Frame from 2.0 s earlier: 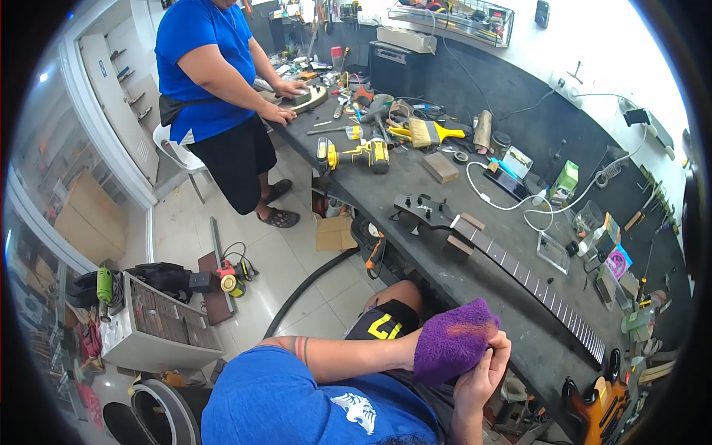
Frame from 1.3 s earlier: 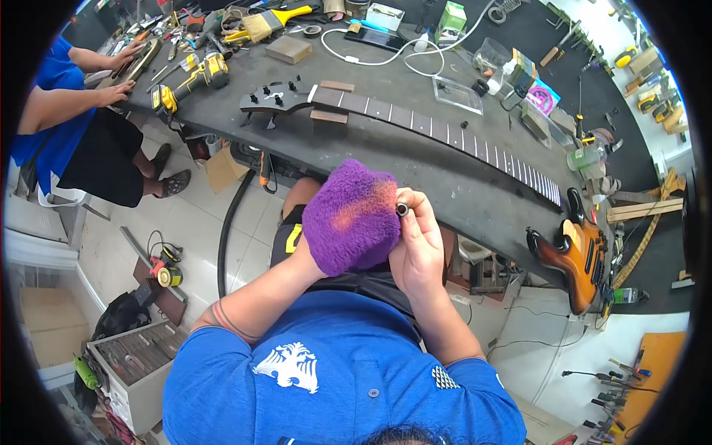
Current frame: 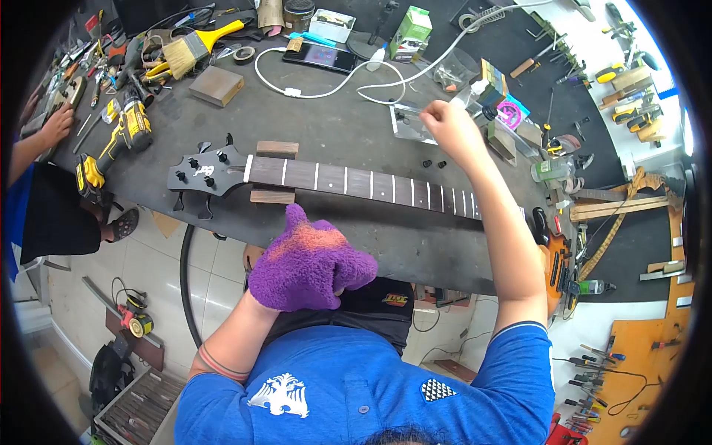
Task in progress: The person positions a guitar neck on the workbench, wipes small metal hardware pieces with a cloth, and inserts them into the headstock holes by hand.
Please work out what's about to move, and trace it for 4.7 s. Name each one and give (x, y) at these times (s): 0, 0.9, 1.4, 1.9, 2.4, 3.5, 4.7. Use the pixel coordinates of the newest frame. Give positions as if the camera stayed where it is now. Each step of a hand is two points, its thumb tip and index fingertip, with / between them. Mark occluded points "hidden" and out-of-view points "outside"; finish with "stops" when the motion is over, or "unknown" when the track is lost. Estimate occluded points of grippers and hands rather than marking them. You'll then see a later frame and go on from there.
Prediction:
purple cloth: (308, 265) (296, 283) (346, 321) (344, 327) (333, 326) (339, 330) (338, 324)
black tuner bushing: (422, 113) (405, 178) (386, 324) (395, 323) (383, 320) hidden hidden
left hand: (337, 291)/(346, 273) (321, 282)/(324, 262) (362, 309)/(371, 291) (369, 328)/(369, 298) (357, 325)/(360, 298) (353, 321)/(363, 305) (368, 328)/(371, 303)
right hand: (422, 117)/(426, 118) (411, 182)/(410, 175) (384, 328)/(392, 323) (396, 325)/(392, 318) (385, 324)/(383, 315) (366, 326)/(375, 325) (374, 331)/(378, 332)

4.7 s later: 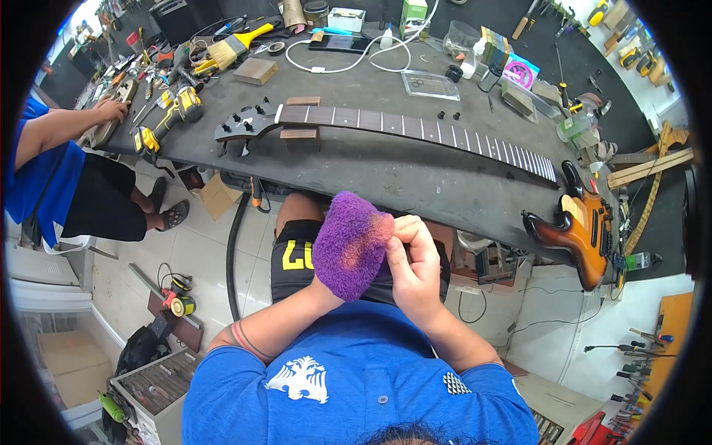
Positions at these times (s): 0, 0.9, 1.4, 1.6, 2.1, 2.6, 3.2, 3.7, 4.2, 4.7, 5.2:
purple cloth: (352, 244) (355, 240) (347, 248) (348, 240) (347, 229) (355, 208) (333, 170) (325, 175) (320, 175) (353, 222) (363, 249)
black tuner bushing: hidden hidden hidden hidden (385, 222) (436, 163) (467, 113) stops
black tuner bushing: hidden hidden hidden hidden hidden hidden hidden hidden (428, 60) (389, 213) (404, 236)
left hand: (382, 250)/(384, 222) (380, 237)/(382, 207) (382, 259)/(387, 227) (379, 250)/(385, 219) (384, 223)/(386, 201) (362, 180)/(377, 178) (374, 197)/(383, 164) (364, 200)/(366, 179) (363, 191)/(362, 170) (381, 223)/(386, 194) (383, 236)/(394, 217)
right hand: (383, 241)/(388, 243) (380, 241)/(389, 234) (389, 245)/(388, 240) (388, 239)/(388, 234) (387, 227)/(392, 219) (442, 165)/(440, 159) (462, 82)/(465, 77) (403, 68)/(401, 63) (430, 62)/(429, 61) (392, 222)/(394, 209) (403, 243)/(412, 234)

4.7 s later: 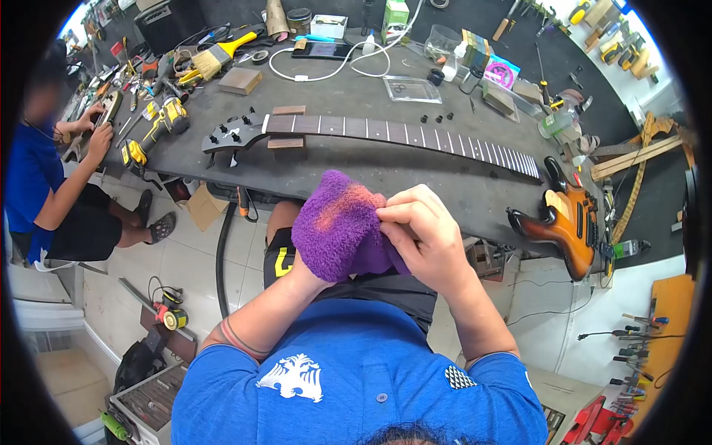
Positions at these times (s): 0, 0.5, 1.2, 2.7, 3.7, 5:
purple cloth: (344, 228) (355, 254) (338, 251) (329, 251) (327, 180) (332, 179)
black tuner bushing: (379, 218) (392, 237) hidden hidden (455, 119) (455, 120)
left hand: (371, 228)/(374, 200) (374, 240)/(384, 222) (370, 261)/(375, 237) (360, 252)/(359, 224) (361, 213)/(360, 195) (364, 170)/(359, 156)
right hand: (382, 226)/(384, 214) (393, 247)/(402, 237) (388, 254)/(383, 250) (365, 245)/(368, 235) (460, 109)/(464, 104) (359, 153)/(367, 149)

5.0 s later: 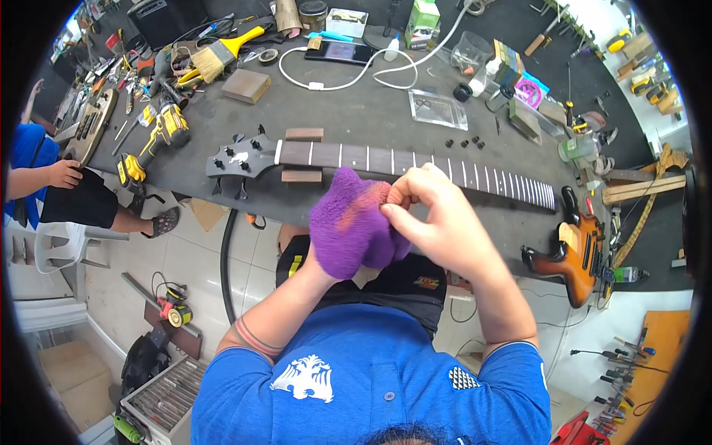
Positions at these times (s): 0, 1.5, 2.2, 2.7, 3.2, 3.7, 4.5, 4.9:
purple cloth: (355, 224) (407, 247) (369, 248) (362, 244) (323, 235) (313, 233) (331, 228) (330, 228)
thin black washer: (383, 205) (442, 240) (412, 241) (400, 229) (339, 159) (251, 140) (255, 145) (255, 145)
left hand: (389, 217)/(384, 198) (433, 253)/(434, 226) (400, 265)/(403, 231) (389, 246)/(389, 225) (341, 220)/(353, 221) (333, 232)/(339, 227) (339, 216)/(350, 207) (342, 220)/(352, 209)
right hand: (390, 212)/(398, 205) (452, 251)/(452, 240) (417, 247)/(418, 246) (408, 232)/(405, 235) (344, 164)/(342, 154) (253, 134)/(251, 135) (451, 90)/(447, 88) (442, 98)/(443, 92)

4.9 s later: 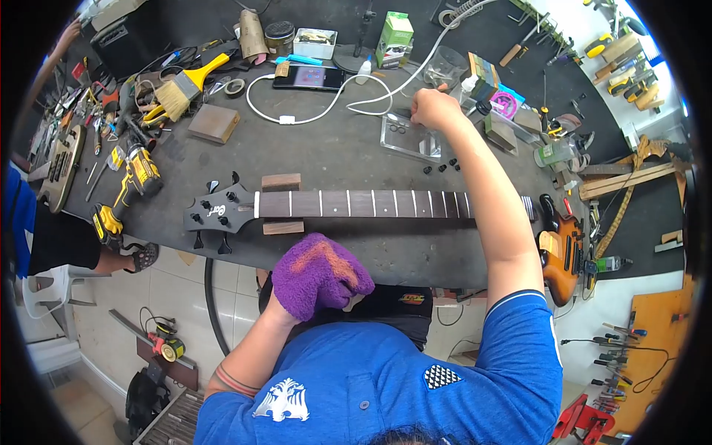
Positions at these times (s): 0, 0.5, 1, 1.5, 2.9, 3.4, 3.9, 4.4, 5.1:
purple cloth: (318, 276) (317, 278) (347, 285) (367, 301) (356, 293) (347, 300) (315, 302) (300, 289) (289, 288)
thin black washer: (411, 115) (416, 110) (387, 273) (399, 274) (395, 274) (386, 293) (244, 219) (219, 218) (222, 221)
left hand: (329, 269)/(337, 253) (342, 276)/(339, 268) (381, 286)/(376, 264) (384, 288)/(387, 269) (387, 297)/(383, 270) (373, 307)/(376, 291) (341, 310)/(342, 290) (318, 299)/(319, 277) (313, 303)/(315, 283)
right hand: (417, 120)/(418, 113) (421, 113)/(423, 111) (389, 286)/(389, 276) (408, 283)/(407, 285) (401, 282)/(400, 282) (389, 304)/(393, 299) (244, 230)/(255, 223) (216, 218)/(223, 214) (273, 168)/(275, 168)

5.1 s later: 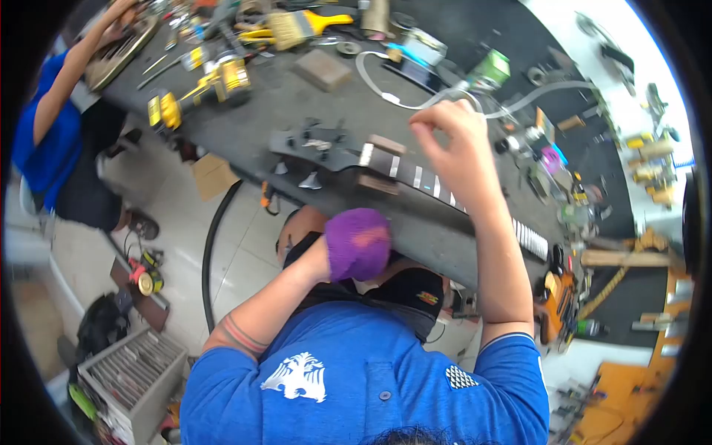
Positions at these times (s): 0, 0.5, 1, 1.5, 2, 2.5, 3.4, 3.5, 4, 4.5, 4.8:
purple cloth: (357, 244) (378, 241) (388, 239) (417, 238) (433, 252) (431, 256) (436, 251) (435, 246) (435, 251) (444, 248) (436, 248)
thin black washer: hidden hidden (484, 148) (465, 237) (473, 243) (482, 255) (475, 242) (474, 241) (468, 249) (492, 233) (482, 252)
left hand: (376, 265)/(385, 246) (396, 274)/(410, 241) (412, 272)/(420, 258) (445, 248)/(445, 227) (459, 261)/(462, 240) (456, 269)/(456, 252) (459, 265)/(460, 248) (463, 256)/(466, 239) (456, 268)/(463, 243) (471, 254)/(473, 231) (455, 261)/(465, 234)
right hand: (420, 129)/(421, 130) (488, 157)/(486, 151) (486, 151)/(489, 151) (464, 243)/(471, 245) (472, 252)/(473, 253) (484, 265)/(486, 262) (469, 258)/(472, 254) (475, 249)/(479, 246) (469, 255)/(468, 253) (492, 237)/(491, 240) (482, 257)/(487, 247)

